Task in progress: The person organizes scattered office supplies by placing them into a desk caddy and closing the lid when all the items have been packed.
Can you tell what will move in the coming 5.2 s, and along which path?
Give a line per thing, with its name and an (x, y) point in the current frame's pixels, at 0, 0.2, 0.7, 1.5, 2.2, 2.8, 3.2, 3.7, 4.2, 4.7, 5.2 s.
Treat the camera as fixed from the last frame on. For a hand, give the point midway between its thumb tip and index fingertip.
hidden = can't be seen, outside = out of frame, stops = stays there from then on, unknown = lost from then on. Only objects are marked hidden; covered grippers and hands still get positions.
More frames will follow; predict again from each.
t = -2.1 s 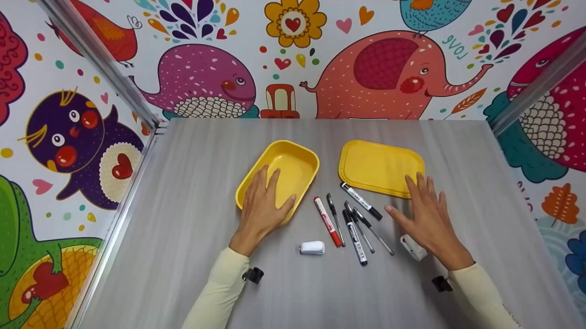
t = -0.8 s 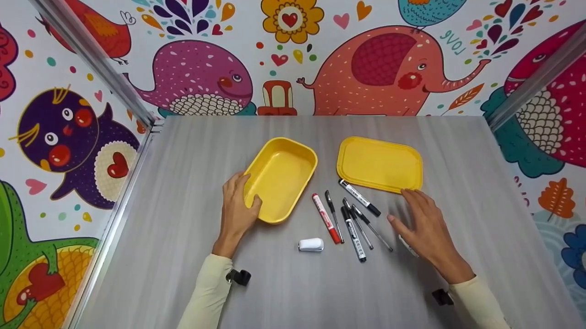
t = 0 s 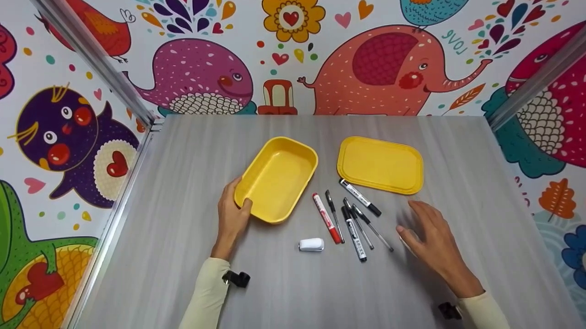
small white stapler: (411, 243) (411, 243) (411, 243) (411, 243) (412, 241) (412, 238) (409, 230) (392, 219) (375, 212) (363, 206) (357, 200)
right hand: (403, 219) (405, 222) (408, 229) (410, 247) (413, 251) (415, 248) (413, 241) (398, 231) (381, 222) (368, 215) (363, 211)

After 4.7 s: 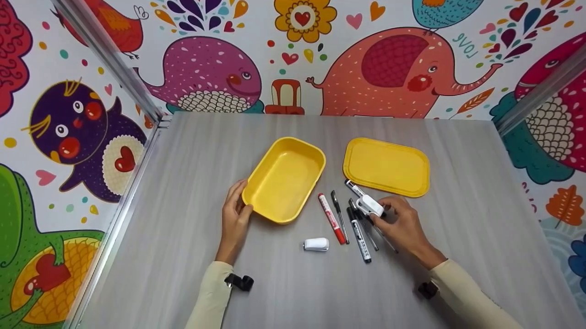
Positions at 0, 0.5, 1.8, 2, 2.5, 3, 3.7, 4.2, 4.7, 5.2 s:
small white stapler: (370, 207) (364, 201) (341, 197) (337, 197) (324, 192) (310, 191) (281, 194) (274, 192) (270, 190) (262, 194)
right hand: (374, 217) (368, 212) (345, 207) (341, 206) (327, 202) (315, 200) (286, 203) (278, 200) (274, 199) (266, 202)

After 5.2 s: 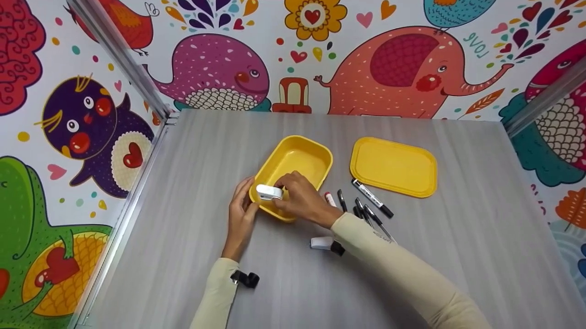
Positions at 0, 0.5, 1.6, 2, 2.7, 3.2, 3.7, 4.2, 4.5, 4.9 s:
right hand: (273, 200) (269, 204) (272, 201) (279, 203) (300, 216) (309, 225) (315, 235) (317, 241) (318, 244) (319, 247)

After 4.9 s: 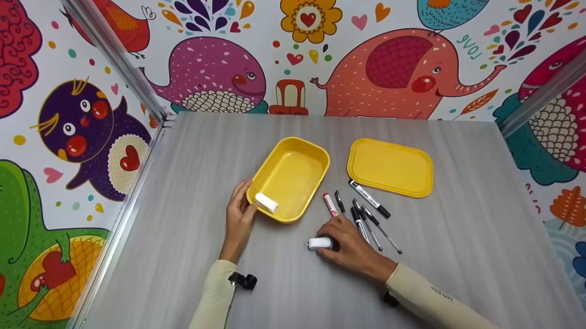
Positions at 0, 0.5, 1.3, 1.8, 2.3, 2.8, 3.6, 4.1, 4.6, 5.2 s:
small white stapler: (320, 243) (320, 244) (318, 242) (317, 237) (317, 231) (315, 220) (311, 206) (301, 200) (294, 197) (287, 195)
right hand: (317, 248) (318, 250) (318, 248) (317, 243) (316, 236) (314, 227) (308, 212) (299, 207) (292, 204) (285, 201)

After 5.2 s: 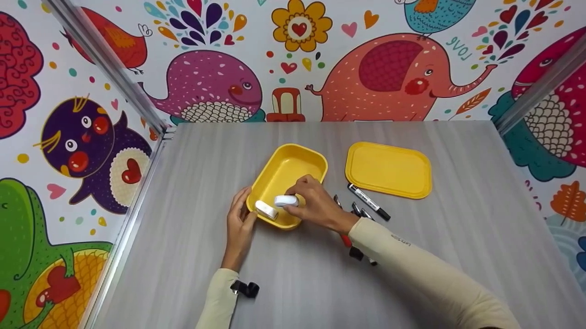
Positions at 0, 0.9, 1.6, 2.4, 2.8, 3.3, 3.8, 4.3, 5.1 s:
small white stapler: (286, 201) (281, 195) (281, 192) (276, 195) (273, 196) (276, 201) stops
right hand: (284, 208) (278, 202) (278, 199) (275, 201) (272, 202) (285, 190) (301, 191) (316, 196) (331, 216)

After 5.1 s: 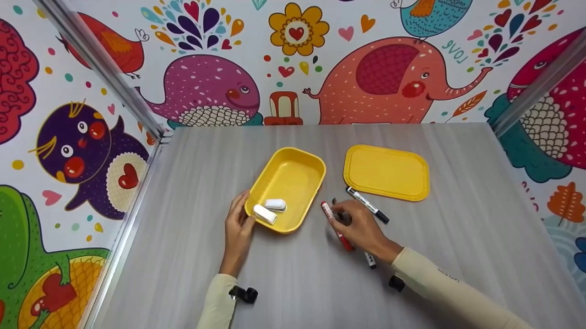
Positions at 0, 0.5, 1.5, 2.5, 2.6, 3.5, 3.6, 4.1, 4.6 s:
red and white marker: (336, 226) (335, 225) (332, 224) (335, 219) (335, 218) (338, 200) (338, 198) (335, 197) (329, 195)
right hand: (330, 220) (332, 229) (333, 232) (338, 229) (339, 228) (342, 212) (342, 211) (340, 208) (334, 207)

